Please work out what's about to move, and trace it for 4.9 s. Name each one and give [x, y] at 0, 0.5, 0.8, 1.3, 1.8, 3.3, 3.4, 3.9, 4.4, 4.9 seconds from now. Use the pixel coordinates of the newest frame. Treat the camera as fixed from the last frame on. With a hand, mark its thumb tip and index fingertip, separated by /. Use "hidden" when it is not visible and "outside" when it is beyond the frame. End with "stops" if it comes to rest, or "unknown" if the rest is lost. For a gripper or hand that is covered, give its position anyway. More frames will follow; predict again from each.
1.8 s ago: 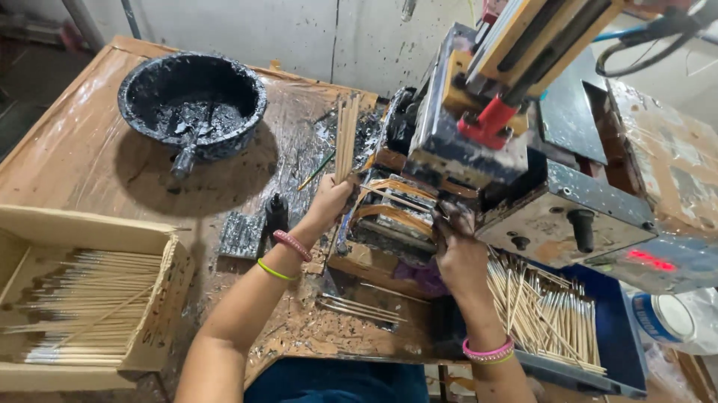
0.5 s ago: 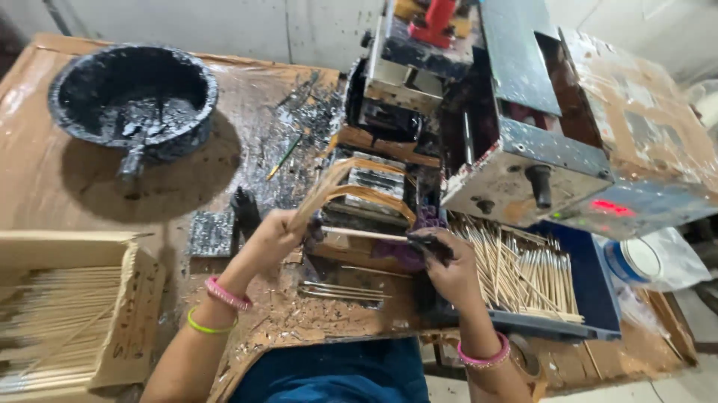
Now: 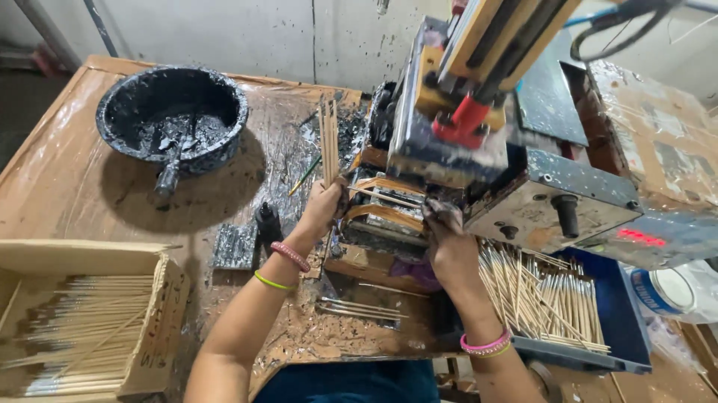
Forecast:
small bunch of wooden paintbrushes: [329, 146] [321, 191] [266, 263] [327, 233] [329, 149] [318, 160] [326, 142] [332, 150] [264, 263] [353, 262]
wooden paintbrush: hidden hidden [305, 254] [380, 269] [386, 197] hidden hidden hidden hidden hidden
wooden paintbrush: hidden hidden hidden hidden hidden [376, 216] [377, 197] [373, 193] hidden hidden
left hand: [341, 183]/[344, 193] [326, 217]/[331, 223] [272, 283]/[276, 267] [325, 255]/[338, 249] [344, 178]/[356, 174] [323, 203]/[328, 214] [332, 184]/[336, 194] [343, 180]/[342, 195] [267, 290]/[273, 277] [328, 284]/[332, 285]
right hand: [434, 231]/[427, 212] [433, 235]/[432, 233] [513, 318]/[518, 303] [435, 286]/[429, 273] [434, 232]/[425, 211] [431, 252]/[417, 231] [428, 229]/[412, 207] [427, 220]/[425, 212] [501, 313]/[504, 297] [439, 297]/[432, 284]

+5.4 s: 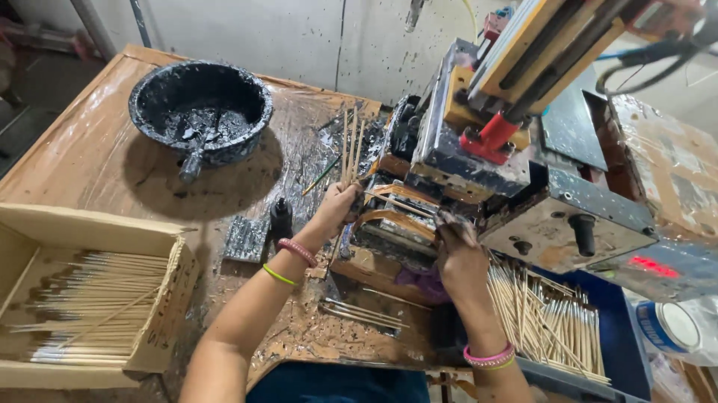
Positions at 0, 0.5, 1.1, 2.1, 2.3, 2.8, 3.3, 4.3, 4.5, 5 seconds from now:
small bunch of wooden paintbrushes: [350, 150] [343, 167] [362, 274] [369, 293] [348, 253] [345, 156] [344, 156] [279, 204] [306, 239] [348, 179]
wooden paintbrush: hidden hidden hidden hidden [385, 279] [395, 208] [399, 204] hidden hidden hidden
left hand: [359, 187]/[356, 198] [348, 201]/[353, 205] [336, 290]/[349, 282] [345, 298]/[354, 290] [332, 283]/[337, 287] [349, 185]/[351, 195] [353, 186]/[353, 196] [288, 233]/[297, 227] [308, 261]/[318, 267] [340, 210]/[344, 220]
right hand: [443, 241]/[438, 220] [443, 239]/[443, 228] [474, 344]/[478, 320] [397, 296]/[395, 279] [420, 288]/[418, 282] [441, 241]/[432, 215] [445, 244]/[438, 215] [507, 324]/[511, 307] [492, 336]/[499, 324] [437, 266]/[430, 248]

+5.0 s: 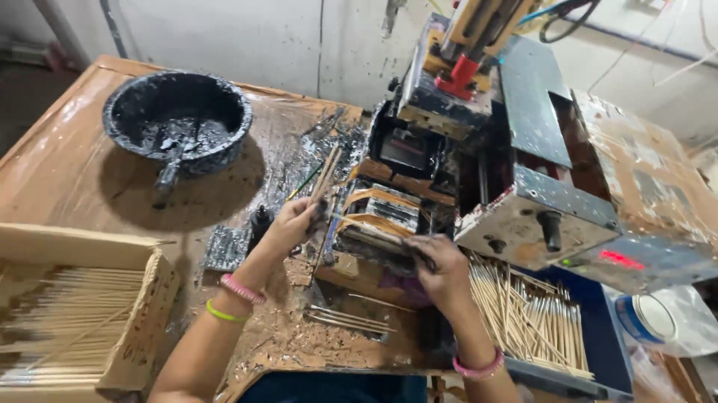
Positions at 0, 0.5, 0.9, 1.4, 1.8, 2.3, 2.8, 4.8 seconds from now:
small bunch of wooden paintbrushes: [325, 177] [330, 154] [312, 189] [401, 296] [329, 171] [336, 159] [303, 204] hidden
wooden paintbrush: [370, 228] [381, 196] [389, 209] hidden hidden hidden hidden hidden
wooden paintbrush: hidden hidden hidden hidden [370, 216] [381, 205] [451, 242] hidden
left hand: [319, 208]/[323, 218] [339, 181]/[339, 190] [313, 204]/[320, 192] [367, 299]/[376, 294] [324, 200]/[328, 210] [344, 185]/[345, 195] [295, 223]/[307, 216] [104, 366]/[111, 329]
right hand: [416, 260]/[408, 242] [425, 223]/[419, 205] [429, 238]/[430, 233] [458, 322]/[459, 304] [425, 247]/[413, 226] [425, 231]/[419, 214] [485, 293]/[487, 279] unknown

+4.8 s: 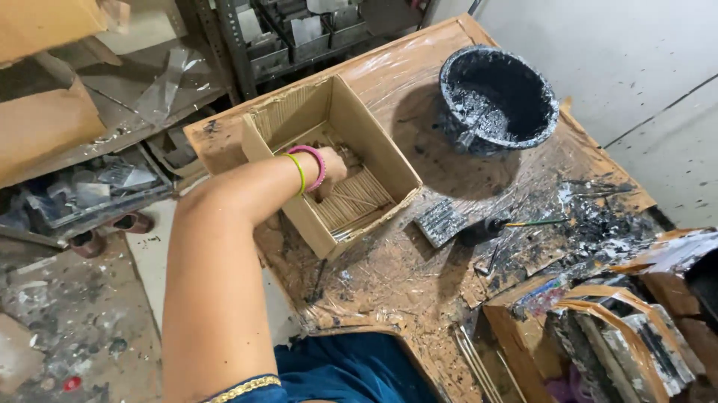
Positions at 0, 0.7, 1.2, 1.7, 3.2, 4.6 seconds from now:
large bunch of wooden paintbrushes: [346, 179] [399, 131] [447, 240] [523, 309] [571, 228] [644, 211]
wooden paintbrush: hidden hidden hidden [559, 376] [639, 322] hidden
left hand: [324, 194]/[343, 176] [364, 145]/[370, 137] [442, 267]/[451, 248] [499, 333]/[517, 332] [549, 264]/[561, 260] [610, 253]/[611, 251]

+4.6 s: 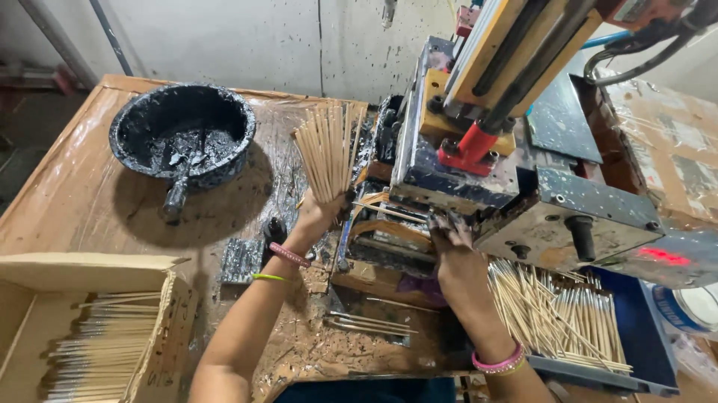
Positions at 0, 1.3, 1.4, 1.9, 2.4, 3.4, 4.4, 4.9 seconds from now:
large bunch of wooden paintbrushes: [329, 157] [309, 172] [326, 161] [327, 161] [291, 225] [330, 156] [273, 285] [253, 312]
wooden paintbrush: hidden [386, 227] [391, 216] [387, 215] [423, 265] hidden hidden hidden
left hand: [345, 198]/[344, 194] [330, 211]/[334, 202] [338, 202]/[342, 196] [343, 201]/[346, 198] [309, 256]/[313, 250] [345, 196]/[347, 199] [315, 327]/[316, 316] [302, 335]/[300, 320]
right hand: [445, 246]/[433, 223] [444, 265]/[424, 240] [444, 248]/[427, 225] [445, 251]/[441, 235] [475, 296]/[474, 279] [447, 244]/[433, 223] [474, 370]/[470, 346] [505, 367]/[521, 345]

